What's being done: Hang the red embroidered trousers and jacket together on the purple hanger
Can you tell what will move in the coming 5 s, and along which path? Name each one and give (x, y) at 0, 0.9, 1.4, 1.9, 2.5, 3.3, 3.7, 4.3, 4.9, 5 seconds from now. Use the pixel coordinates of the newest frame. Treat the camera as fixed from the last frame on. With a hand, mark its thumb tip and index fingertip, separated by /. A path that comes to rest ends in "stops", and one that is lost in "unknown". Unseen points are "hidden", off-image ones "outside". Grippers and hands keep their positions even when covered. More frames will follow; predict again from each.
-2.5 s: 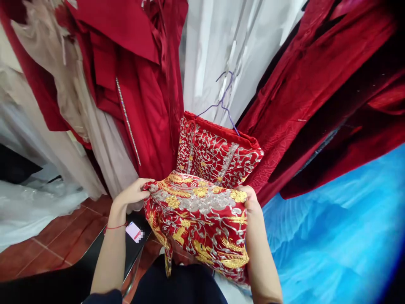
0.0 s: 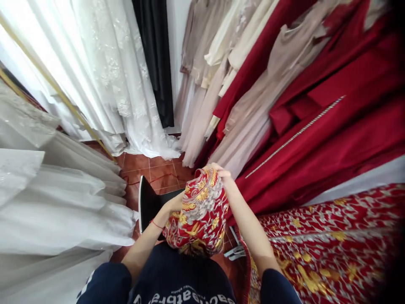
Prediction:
red and gold embroidered jacket: (199, 213) (131, 191) (134, 194) (136, 202) (147, 203) (153, 198) (153, 198) (153, 198) hidden hidden
red embroidered trousers: (323, 245) (323, 245) (323, 245) (323, 245) (323, 245) (323, 245) (323, 245) (323, 245) outside outside
left hand: (199, 207)/(200, 200) (107, 190)/(108, 193) (121, 199)/(118, 197) (108, 211)/(109, 210) (146, 188)/(137, 180) (197, 221)/(196, 223) (262, 244)/(263, 246) (400, 255)/(397, 252) outside outside
right hand: (210, 173)/(210, 177) (137, 216)/(143, 194) (145, 211)/(151, 196) (144, 215)/(148, 199) (147, 216)/(150, 201) (239, 207)/(235, 205) (374, 268)/(366, 265) outside outside outside

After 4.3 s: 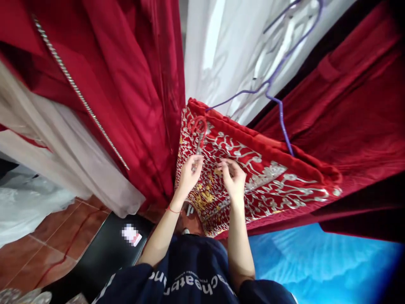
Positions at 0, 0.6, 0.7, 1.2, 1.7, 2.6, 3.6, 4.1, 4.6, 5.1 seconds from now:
red embroidered trousers: (244, 173) (234, 171) (233, 171) (231, 170) (239, 169) (228, 172) (236, 169) (236, 169) (228, 179) (226, 170)
left hand: (202, 161)/(202, 158) (202, 136)/(202, 138) (200, 139)/(200, 142) (145, 142)/(151, 145) (197, 128)/(203, 115) (172, 118)/(175, 119) (198, 123)/(202, 124) (193, 117)/(198, 117) (164, 117)/(166, 104) (183, 107)/(181, 108)
right hand: (223, 162)/(220, 160) (215, 150)/(216, 142) (208, 142)/(209, 134) (303, 164)/(296, 169) (211, 131)/(209, 118) (273, 174)/(265, 180) (203, 135)/(202, 140) unknown

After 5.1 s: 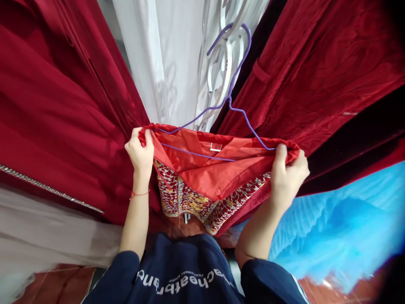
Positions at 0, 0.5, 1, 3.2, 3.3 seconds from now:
red embroidered trousers: (209, 173) (210, 178) (211, 193) (204, 216) (207, 215)
right hand: (280, 146)/(282, 153) (297, 157)/(284, 165) (281, 183)/(262, 181) (212, 194)/(212, 196) (214, 194)/(213, 196)

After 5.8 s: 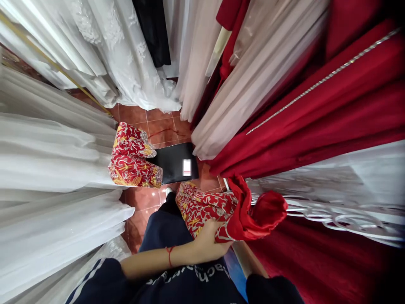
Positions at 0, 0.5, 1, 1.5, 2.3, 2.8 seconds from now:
red embroidered trousers: (221, 211) (197, 191) (125, 156) (112, 161) (124, 157) (129, 161)
left hand: (235, 239)/(230, 240) (206, 210)/(204, 211) (104, 155)/(109, 155) (72, 164)/(85, 162) (102, 161)/(107, 158) (108, 165)/(112, 163)

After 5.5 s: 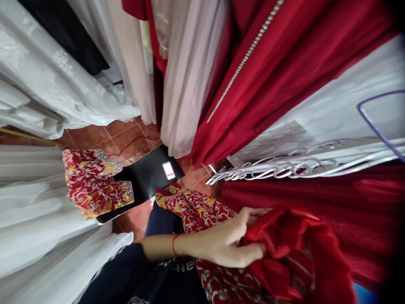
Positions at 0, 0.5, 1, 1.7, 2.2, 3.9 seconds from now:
red embroidered trousers: (247, 249) (273, 223) (284, 186) (271, 182) (301, 185) outside
left hand: (263, 253)/(268, 215) (293, 186)/(295, 173) (305, 154)/(310, 152) (284, 138)/(282, 132) (244, 143)/(238, 141) outside

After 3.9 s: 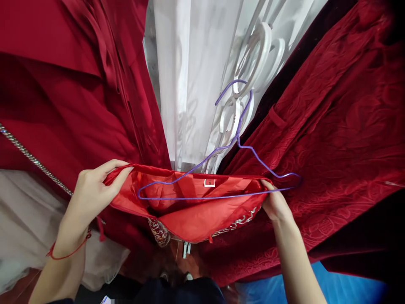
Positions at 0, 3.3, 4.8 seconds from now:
red embroidered trousers: (193, 207) (226, 219) (198, 208)
right hand: (256, 178)/(253, 180) (329, 184)/(341, 201) (280, 200)/(282, 207)

